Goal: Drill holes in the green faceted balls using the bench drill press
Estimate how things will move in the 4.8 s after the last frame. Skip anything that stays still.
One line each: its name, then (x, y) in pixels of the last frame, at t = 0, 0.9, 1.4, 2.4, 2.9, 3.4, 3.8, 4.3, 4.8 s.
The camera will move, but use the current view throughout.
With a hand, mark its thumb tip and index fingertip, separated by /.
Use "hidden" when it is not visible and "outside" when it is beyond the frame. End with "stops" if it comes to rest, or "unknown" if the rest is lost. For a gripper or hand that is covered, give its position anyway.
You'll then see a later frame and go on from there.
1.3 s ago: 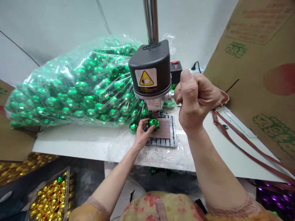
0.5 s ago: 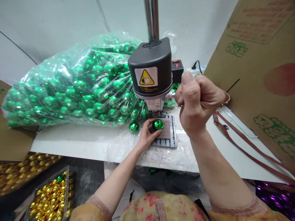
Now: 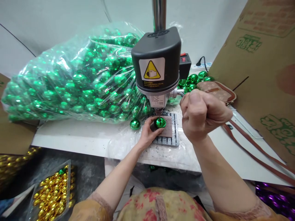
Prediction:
green faceted ball: (135, 124) (135, 124) (135, 124) (133, 128) (139, 127) (151, 124) (158, 121) (161, 123) (161, 123)
left hand: (164, 128)/(159, 118) (164, 128)/(159, 117) (164, 128)/(159, 118) (141, 135)/(139, 128) (140, 124)/(138, 118) (150, 121)/(150, 114) (158, 121)/(155, 113) (165, 126)/(159, 116) (165, 128)/(160, 116)
right hand: (190, 94)/(196, 117) (185, 106)/(196, 125) (184, 105)/(192, 125) (197, 61)/(197, 98) (201, 64)/(195, 98) (199, 67)/(195, 100) (200, 67)/(194, 102) (200, 67)/(196, 102) (194, 83)/(194, 112)

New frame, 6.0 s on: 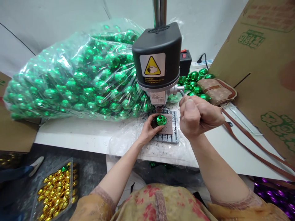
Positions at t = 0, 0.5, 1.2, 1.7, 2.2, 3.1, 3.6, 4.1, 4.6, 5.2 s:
green faceted ball: (161, 120) (161, 121) (163, 176) hidden hidden hidden hidden hidden hidden hidden
green faceted ball: hidden hidden hidden hidden hidden hidden (142, 126) (133, 130) (147, 124) (155, 118)
drill press feed lever: (183, 93) (183, 94) (186, 88) (193, 83) (207, 79) (209, 80) (184, 86) (182, 89) (184, 88) (184, 87)
left hand: (165, 125)/(160, 115) (165, 125)/(160, 115) (159, 181)/(170, 184) unknown
right hand: (183, 102)/(193, 120) (184, 101)/(192, 120) (201, 51)/(197, 90) (199, 52)/(199, 89) (189, 52)/(204, 85) (195, 53)/(201, 89) (197, 54)/(192, 92) (199, 55)/(192, 92) (201, 54)/(194, 91) (199, 55)/(197, 91)

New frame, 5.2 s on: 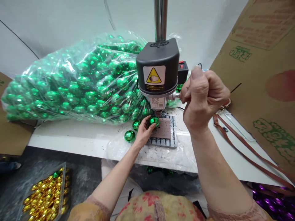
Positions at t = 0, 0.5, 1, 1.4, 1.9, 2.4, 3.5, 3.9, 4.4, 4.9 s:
green faceted ball: (154, 122) (159, 123) (159, 125) (159, 125) (159, 125) (159, 125) (158, 175) hidden hidden hidden
green faceted ball: (130, 136) (130, 136) (130, 136) (130, 136) (130, 136) (130, 136) (130, 136) (130, 137) (148, 127) (156, 123)
drill press feed lever: (182, 95) (181, 95) (180, 96) (179, 98) (178, 100) (178, 101) (180, 100) (179, 99) (181, 99) (182, 97)
left hand: (156, 122)/(151, 115) (163, 127)/(157, 117) (163, 129)/(158, 119) (164, 130)/(159, 119) (164, 130)/(159, 119) (164, 130)/(159, 119) (161, 188)/(163, 178) (136, 139)/(133, 133) (148, 127)/(143, 122) (158, 126)/(153, 117)
right hand: (194, 69)/(193, 98) (194, 68)/(193, 98) (192, 80)/(193, 108) (189, 95)/(191, 119) (184, 105)/(193, 124) (182, 111)/(192, 126) (194, 71)/(195, 100) (196, 72)/(194, 100) (194, 72)/(192, 101) (196, 74)/(190, 102)

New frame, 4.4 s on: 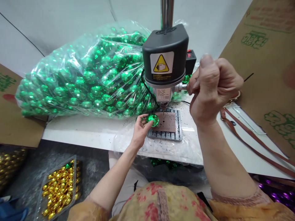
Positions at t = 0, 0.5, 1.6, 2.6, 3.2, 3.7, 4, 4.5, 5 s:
green faceted ball: (153, 120) (161, 116) (164, 118) (163, 118) (163, 122) (170, 164) hidden hidden hidden
green faceted ball: (141, 120) (141, 120) (141, 120) (141, 120) (141, 120) (141, 120) (141, 121) (156, 118) (160, 119)
left hand: (153, 121)/(148, 116) (163, 120)/(157, 111) (168, 123)/(163, 113) (168, 123)/(163, 113) (168, 128)/(162, 119) (168, 170)/(172, 165) (144, 124)/(138, 116) (158, 122)/(153, 113) (162, 121)/(162, 113)
right hand: (204, 56)/(200, 90) (206, 58)/(197, 91) (196, 85)/(199, 108) (192, 99)/(199, 116) (201, 61)/(202, 92) (203, 62)/(199, 93) (202, 62)/(202, 93) (203, 64)/(201, 95) (202, 66)/(202, 96)

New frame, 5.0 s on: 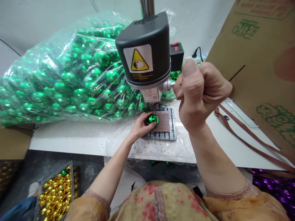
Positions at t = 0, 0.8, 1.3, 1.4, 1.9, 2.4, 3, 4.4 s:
green faceted ball: (153, 120) (156, 117) (155, 117) (156, 118) (156, 118) (155, 118) (171, 167) hidden
drill press feed lever: (176, 85) (175, 85) (174, 87) (174, 89) (174, 91) (174, 87) (177, 84) (169, 91)
left hand: (156, 122)/(155, 112) (161, 121)/(155, 112) (161, 121)/(155, 113) (161, 121)/(155, 113) (161, 121)/(156, 113) (161, 120)/(155, 113) (171, 173)/(177, 170) (191, 79)/(189, 66)
right hand: (185, 62)/(191, 97) (184, 67)/(191, 100) (183, 89)/(175, 107) (182, 93)/(178, 110) (178, 99)/(189, 117) (180, 82)/(185, 109) (185, 52)/(188, 91) (161, 71)/(158, 92)

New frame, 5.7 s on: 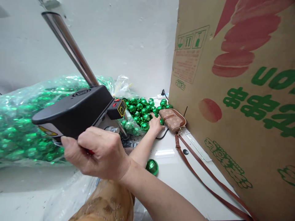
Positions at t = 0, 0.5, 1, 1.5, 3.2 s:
green faceted ball: hidden (159, 112) (121, 140) (78, 172) (54, 211)
green faceted ball: (161, 122) (166, 122) (138, 155) (90, 181) (83, 181)
drill press feed lever: (90, 152) (91, 152) (91, 154) (82, 150) (86, 151)
left hand: (164, 126)/(160, 119) (170, 126)/(166, 116) (145, 178)/(141, 164) (96, 179)/(89, 171) (77, 187)/(89, 175)
right hand: (66, 139)/(91, 156) (66, 141)/(93, 156) (67, 141)/(94, 158) (76, 143)/(94, 158) (89, 140)/(94, 160)

